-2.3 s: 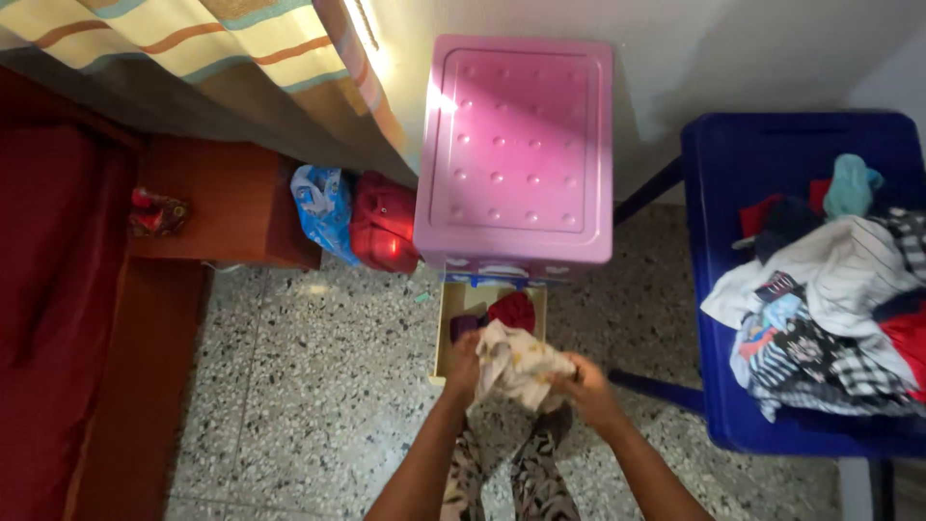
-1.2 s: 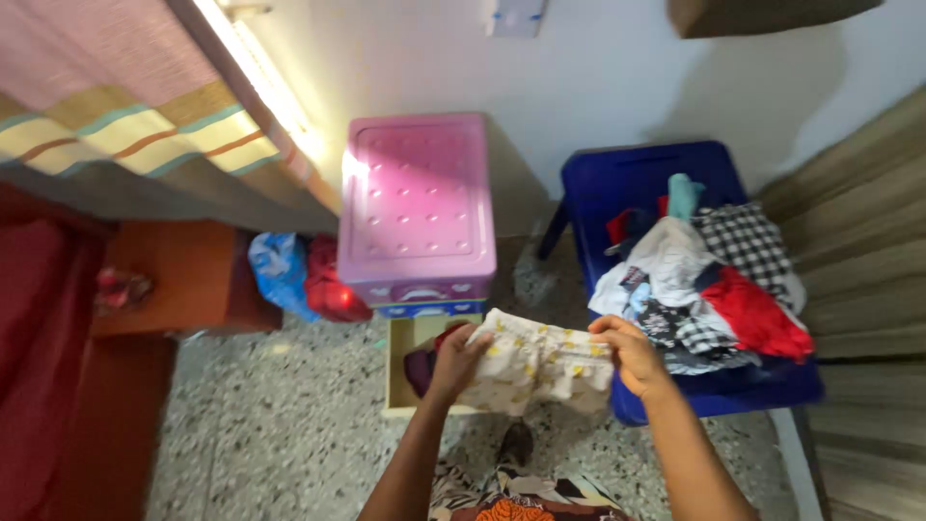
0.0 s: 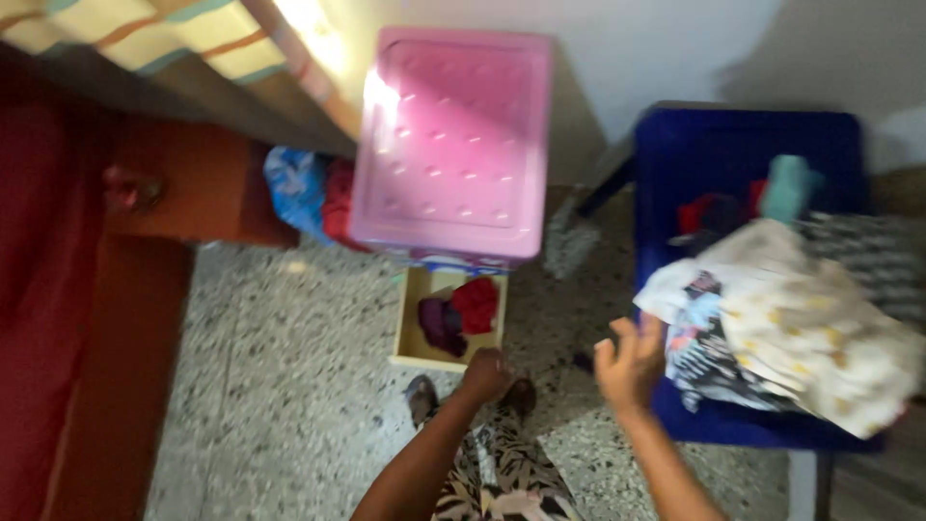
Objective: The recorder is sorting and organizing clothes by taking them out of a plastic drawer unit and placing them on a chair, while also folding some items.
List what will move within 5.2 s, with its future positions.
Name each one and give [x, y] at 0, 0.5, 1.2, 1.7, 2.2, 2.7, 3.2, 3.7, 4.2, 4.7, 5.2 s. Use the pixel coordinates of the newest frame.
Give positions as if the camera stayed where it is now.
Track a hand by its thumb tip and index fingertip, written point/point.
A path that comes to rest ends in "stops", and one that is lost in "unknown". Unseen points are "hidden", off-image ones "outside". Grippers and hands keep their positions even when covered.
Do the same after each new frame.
red shorts: [475, 304] [475, 304] [449, 317] [461, 323] [466, 375] [496, 396] [617, 384] [748, 321] [736, 327] stops
left hand: [512, 372]/[493, 374] [439, 358]/[433, 345] [446, 344]/[436, 329] [465, 329]/[464, 320] [433, 336]/[438, 308] [457, 306]/[456, 317] [541, 362]/[537, 350] [650, 263]/[649, 243] [486, 351]/[482, 338] [430, 353]/[426, 339] [433, 330]/[428, 322]
right hand: [604, 341]/[616, 323] [460, 348]/[465, 325] [459, 320]/[455, 317] [457, 347]/[478, 315] [526, 367]/[514, 343] [551, 374]/[544, 353] [663, 388]/[660, 370] [829, 297]/[851, 294] [529, 348]/[536, 326] [454, 350]/[460, 332] [434, 342]/[436, 327]

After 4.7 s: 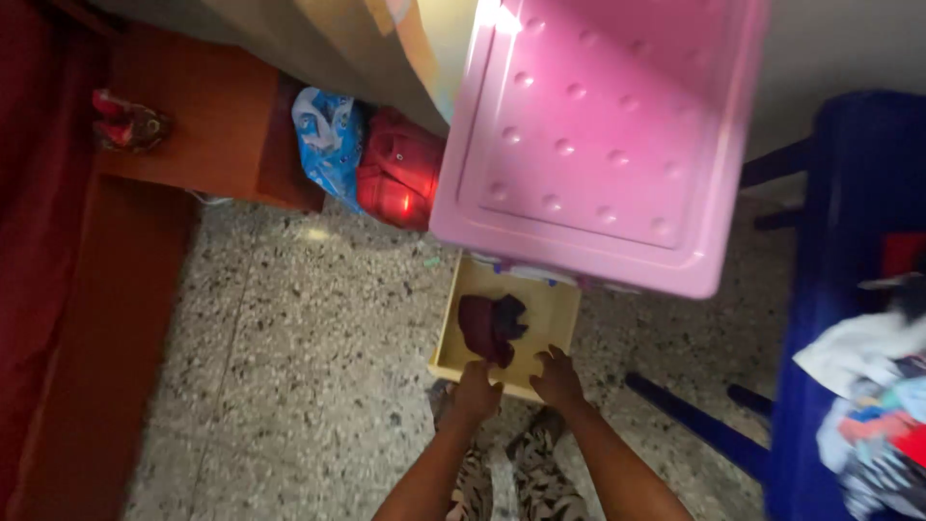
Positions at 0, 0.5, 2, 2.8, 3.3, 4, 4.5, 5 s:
dark gray shorts: [508, 317] [498, 315] [650, 471] outside outside outside outside outside
left hand: [501, 383]/[495, 362] [496, 343]/[489, 331] [548, 432]/[551, 407] [549, 426]/[566, 430] [677, 446]/[672, 448] outside [571, 425]/[567, 411] [493, 372]/[486, 363]
right hand: [530, 381]/[538, 357] [489, 351]/[492, 333] [622, 450]/[662, 402] [786, 466]/[768, 444] outside/[861, 508] outside [622, 453]/[626, 439] [515, 368]/[523, 354]

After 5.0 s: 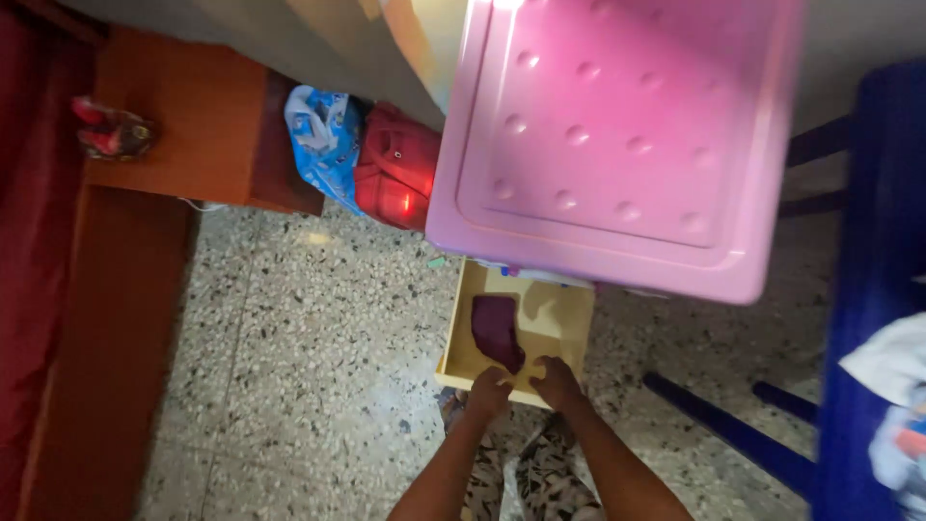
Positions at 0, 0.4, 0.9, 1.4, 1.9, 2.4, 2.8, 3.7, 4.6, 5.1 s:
maroon dinosaur onesie: [496, 330] [490, 334] [504, 346] [688, 451] outside outside outside outside outside outside
left hand: [510, 382]/[502, 373] [505, 360]/[508, 358] [508, 346]/[511, 352] outside/[739, 520] outside outside outside outside [765, 426]/[756, 394] [582, 463]/[574, 439]
right hand: [532, 378]/[539, 363] [491, 384]/[499, 362] [520, 391]/[508, 376] [746, 463]/[691, 437] outside outside outside outside outside [718, 496]/[760, 446]

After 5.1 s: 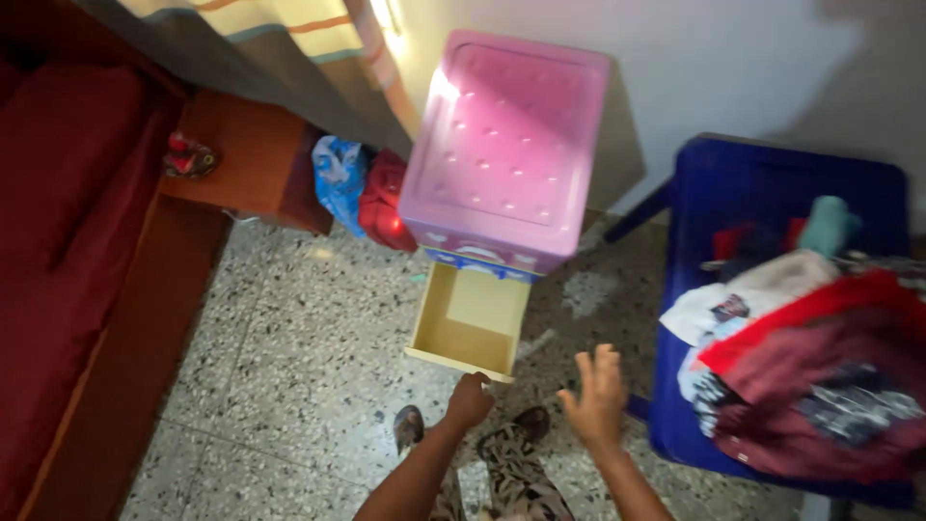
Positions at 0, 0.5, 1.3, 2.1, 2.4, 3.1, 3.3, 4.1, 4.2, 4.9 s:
yellow plastic drawer: [469, 320] [469, 320] [443, 309] [422, 355] [431, 340] [491, 377] [501, 386] [469, 409] [458, 404] [463, 353]
left hand: [489, 395]/[486, 380] [431, 369]/[432, 349] [411, 381]/[420, 361] [395, 401]/[400, 396] [394, 401]/[400, 392] [373, 340]/[350, 343] [398, 325]/[391, 328] [406, 330]/[388, 327] [402, 332]/[396, 331] [412, 402]/[412, 399]
right hand: [562, 390]/[582, 349] [474, 387]/[481, 357] [473, 392]/[476, 372] [456, 433]/[460, 421] [454, 434]/[461, 415] [586, 403]/[567, 391] [601, 420]/[572, 408] [536, 401]/[522, 405] [479, 419]/[488, 410] [455, 428]/[464, 415]

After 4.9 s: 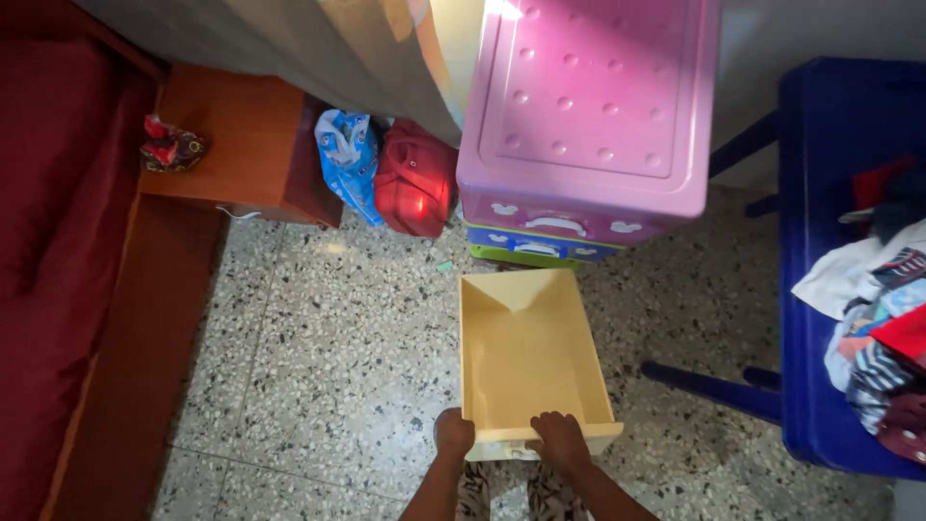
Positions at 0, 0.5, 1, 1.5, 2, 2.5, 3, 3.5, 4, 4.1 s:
yellow plastic drawer: [531, 359] [518, 325] [506, 321] [516, 327] [505, 325] [511, 316] [510, 303] [524, 323] stops
left hand: [466, 420]/[465, 415] [452, 385]/[457, 370] [442, 380]/[447, 362] [450, 385]/[456, 363] [446, 375]/[448, 358] [453, 353]/[454, 340] [451, 364]/[450, 339] [475, 388]/[465, 350] [547, 373]/[535, 331] [591, 362]/[573, 318]
right hand: [529, 450]/[537, 432] [507, 415]/[512, 403] [498, 401]/[489, 390] [506, 412]/[498, 402] [495, 406]/[489, 398] [510, 387]/[504, 379] [510, 370]/[501, 352] [526, 391]/[518, 364] [627, 431]/[632, 395] [665, 419]/[680, 378]

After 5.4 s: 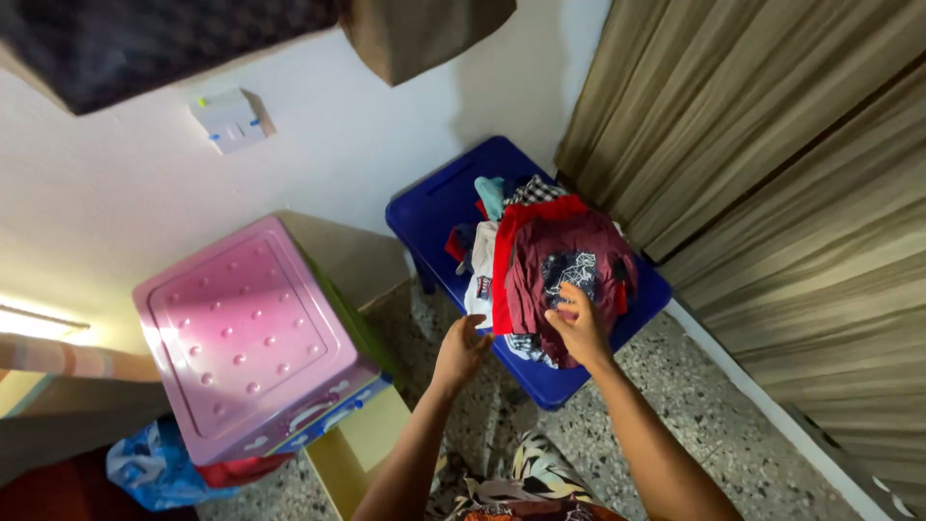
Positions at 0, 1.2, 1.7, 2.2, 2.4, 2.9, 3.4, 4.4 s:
maroon dinosaur onesie: [570, 278] [616, 274] [630, 282] [575, 309] [562, 331] [563, 329] [564, 329] [579, 321]
left hand: [491, 338]/[481, 320] [541, 261]/[530, 257] [517, 280]/[535, 285] [522, 290]/[521, 304] [524, 301]/[524, 307] [537, 311]/[528, 306] [549, 317]/[538, 305] [499, 289]/[496, 286]
right hand: [548, 316]/[563, 286] [629, 234]/[619, 227] [646, 223]/[634, 217] [587, 266]/[583, 262] [550, 302]/[546, 292] [548, 304]/[554, 300] [550, 313]/[553, 306] [630, 273]/[623, 241]

